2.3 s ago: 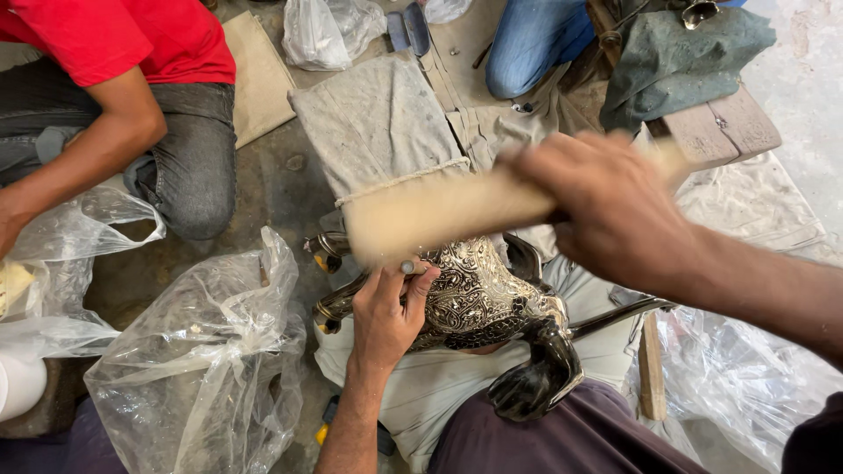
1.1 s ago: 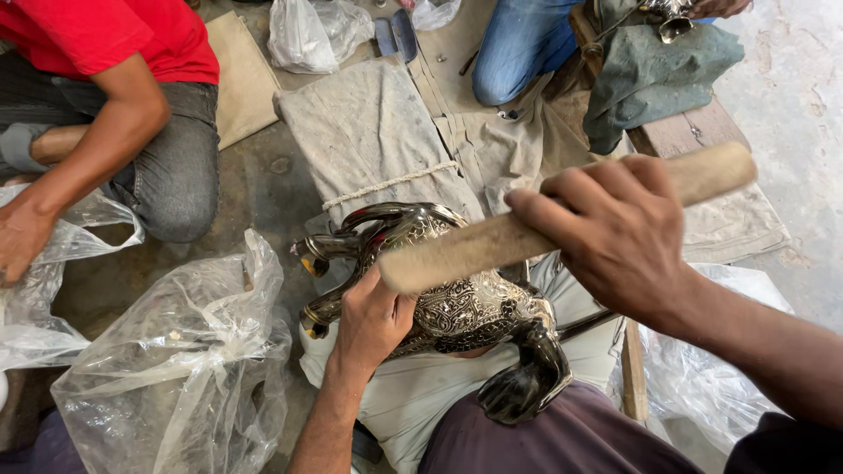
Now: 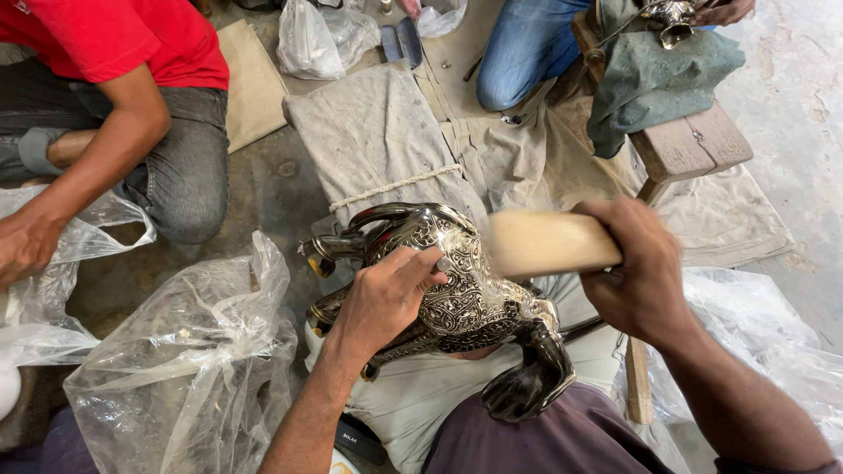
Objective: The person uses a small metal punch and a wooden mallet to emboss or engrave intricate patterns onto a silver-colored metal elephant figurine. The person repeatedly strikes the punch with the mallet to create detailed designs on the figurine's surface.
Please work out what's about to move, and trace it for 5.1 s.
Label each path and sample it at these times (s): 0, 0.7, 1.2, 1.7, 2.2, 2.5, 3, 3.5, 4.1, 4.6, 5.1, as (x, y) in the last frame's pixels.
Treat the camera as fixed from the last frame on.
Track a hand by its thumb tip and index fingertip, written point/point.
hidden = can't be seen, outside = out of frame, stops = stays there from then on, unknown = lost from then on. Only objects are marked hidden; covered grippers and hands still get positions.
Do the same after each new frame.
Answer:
wooden mallet stick: (580, 244) (587, 267) (583, 234) (519, 210) (570, 209) (526, 222) (557, 219) (583, 216) (570, 181) (492, 181) (468, 232)
small metal punch: (436, 267) (433, 262) (430, 258) (404, 268) hidden hidden hidden hidden (438, 256) (382, 282) (383, 295)
left hand: (441, 277)/(440, 251) (442, 277)/(448, 250) (439, 264)/(436, 247) (427, 269)/(413, 262) (428, 272)/(419, 258) (428, 268)/(420, 256) (424, 272)/(419, 256) (435, 273)/(430, 251) (436, 267)/(429, 247) (413, 278)/(397, 276) (415, 281)/(404, 286)
right hand: (579, 248)/(573, 216) (597, 257)/(577, 233) (603, 236)/(586, 208) (548, 234)/(528, 192) (540, 196)/(533, 187) (546, 215)/(537, 199) (559, 200)/(552, 182) (566, 206)/(554, 193) (554, 215)/(558, 188) (525, 213)/(499, 163) (478, 225)/(451, 212)

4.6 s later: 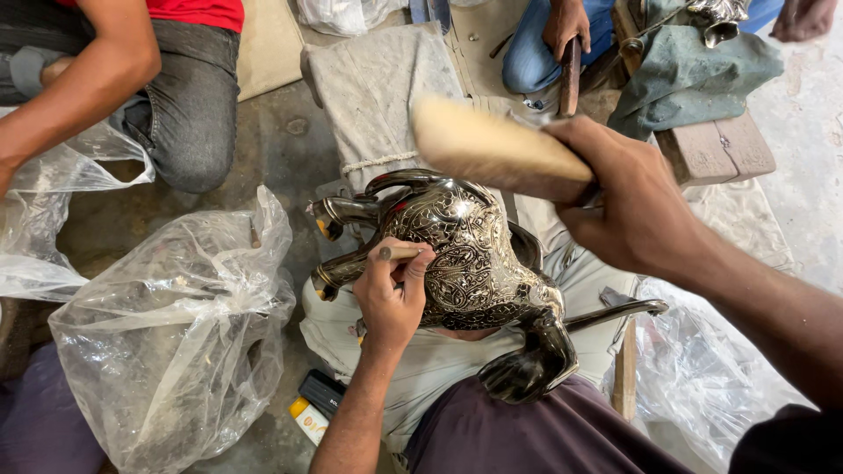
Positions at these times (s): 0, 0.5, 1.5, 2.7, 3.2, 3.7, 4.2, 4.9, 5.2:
wooden mallet stick: (533, 161) (501, 210) (661, 294) (635, 269) (601, 232) (587, 180) (582, 181) (580, 178) (556, 191)
small metal punch: (399, 253) (395, 266) (389, 285) (384, 284) (440, 220) stops
left hand: (431, 252)/(414, 248) (430, 256)/(418, 260) (392, 299)/(384, 304) (412, 291)/(400, 275) (458, 233)/(443, 205) (453, 233)/(434, 217) (456, 231)/(439, 226) (459, 230)/(445, 214) (449, 234)/(430, 213)
right hand: (562, 198)/(545, 142) (511, 205)/(487, 188) (634, 292)/(639, 290) (609, 292)/(635, 278) (610, 248)/(596, 197) (605, 191)/(578, 153) (609, 169)/(578, 132) (612, 187)/(586, 135) (621, 204)/(595, 141)

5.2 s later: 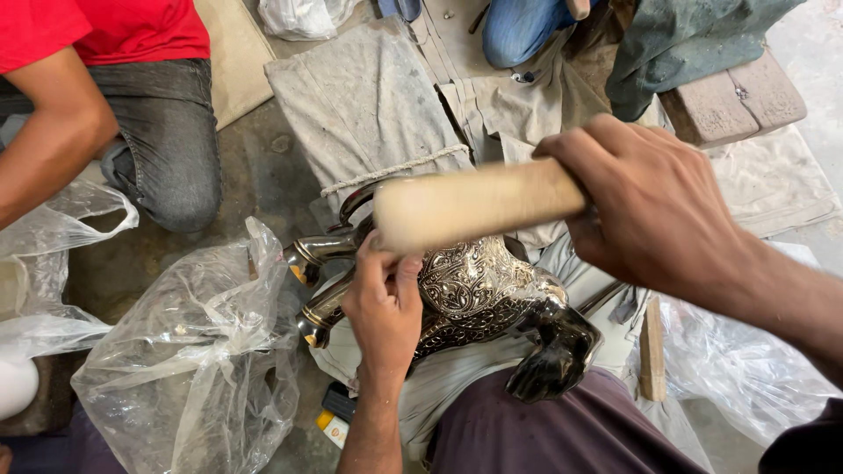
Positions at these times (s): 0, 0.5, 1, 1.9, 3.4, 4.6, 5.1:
wooden mallet stick: (520, 198) (449, 148) (476, 162) (555, 160) (594, 178) (618, 267) (611, 225)
small metal punch: (401, 244) (397, 247) (401, 249) (411, 254) hidden (352, 305) (394, 265)
left hand: (417, 253)/(396, 233) (420, 254)/(401, 243) (426, 250)/(408, 243) (432, 256)/(415, 244) (440, 265)/(427, 253) (390, 306)/(359, 291) (424, 269)/(402, 256)
right hand: (593, 203)/(555, 138) (538, 168)/(487, 125) (517, 174)/(504, 139) (538, 166)/(528, 145) (583, 188)/(563, 157) (614, 309)/(633, 284) (587, 278)/(600, 253)

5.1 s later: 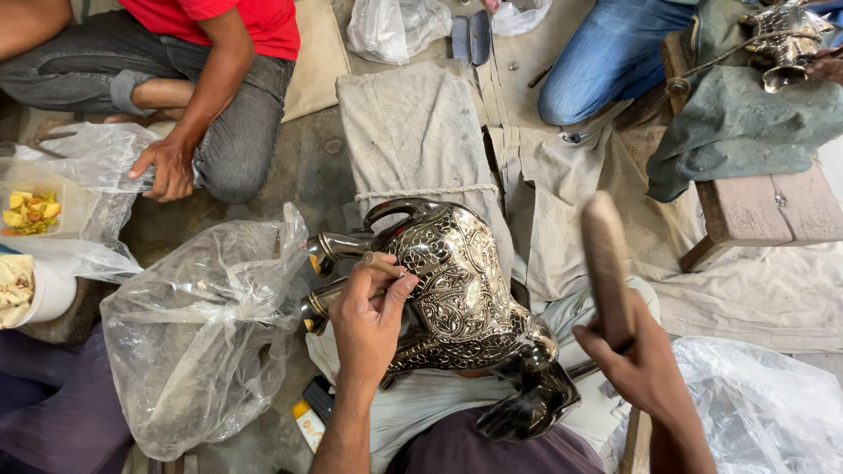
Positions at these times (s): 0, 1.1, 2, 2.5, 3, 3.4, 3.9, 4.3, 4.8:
wooden mallet stick: (610, 283) (417, 229) (397, 229) (447, 258) (472, 267) (471, 271) (488, 283) (537, 268) (586, 287)
small metal punch: (385, 266) (400, 263) hidden hidden hidden hidden hidden (382, 261) (421, 287)
left hand: (411, 277)/(395, 260) (414, 265)/(400, 264) (412, 270)/(398, 260) (407, 274)/(398, 261) (411, 277)/(401, 260) (410, 277)/(402, 261) (410, 282)/(404, 267) (406, 273)/(399, 258) (425, 285)/(427, 271)
right hand: (574, 330)/(595, 309) (486, 258)/(479, 219) (460, 269)/(470, 226) (494, 270)/(488, 247) (512, 279)/(505, 255) (516, 274)/(516, 261) (526, 291)/(523, 271) (540, 304)/(551, 240) (589, 284)/(576, 254)

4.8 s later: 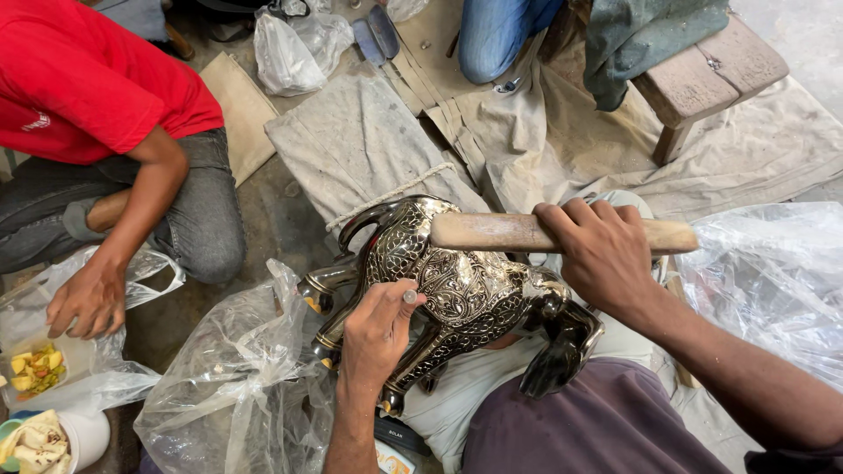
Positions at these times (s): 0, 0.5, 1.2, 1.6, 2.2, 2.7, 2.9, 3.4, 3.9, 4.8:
wooden mallet stick: (564, 234) (531, 249) (537, 262) (538, 262) (531, 242) (536, 208) (488, 220) (521, 244) (556, 197) (471, 279)
small metal punch: (414, 298) (418, 295) (419, 297) (419, 297) (424, 295) (379, 323) (380, 321) (382, 321) (385, 322) hidden
left hand: (417, 294)/(413, 281) (416, 300)/(418, 282) (411, 307)/(414, 285) (414, 302)/(414, 286) (414, 301)/(418, 283) (401, 306)/(381, 307) (402, 305)/(388, 307) (403, 309)/(398, 302) (405, 305)/(383, 308) (422, 319)/(402, 303)
right hand: (566, 230)/(542, 208) (543, 257)/(526, 216) (551, 263)/(534, 231) (547, 276)/(535, 230) (533, 260)/(529, 218) (522, 200)/(501, 191) (471, 228)/(451, 211) (495, 240)/(487, 227) (506, 203)/(491, 184) (473, 256)/(447, 248)

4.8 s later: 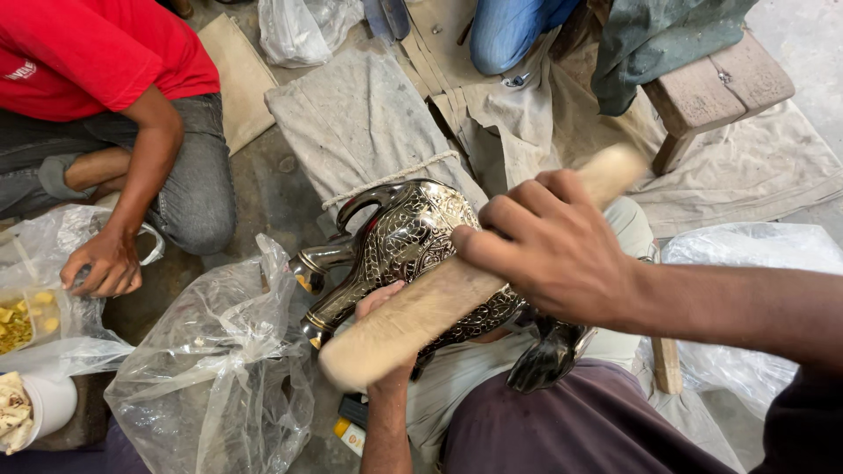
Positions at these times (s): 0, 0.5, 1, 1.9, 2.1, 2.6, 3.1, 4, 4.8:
wooden mallet stick: (481, 270) (514, 218) (482, 191) (530, 182) (532, 186) (531, 205) (530, 204) (401, 185) (493, 166)
left hand: (420, 308)/(401, 291) (385, 284)/(360, 273) (406, 273)/(390, 271) (410, 276)/(389, 265) (408, 275)/(392, 266) (408, 277)/(398, 266) (410, 275)/(399, 260) (394, 265)/(383, 268) (400, 265)/(387, 259)
right hand: (484, 247)/(459, 236) (526, 210)/(496, 182) (496, 203)/(450, 167) (487, 193)/(464, 181) (492, 198)/(470, 182) (505, 209)/(491, 188) (512, 195)/(491, 187) (476, 195)/(413, 158) (475, 173)/(457, 156)

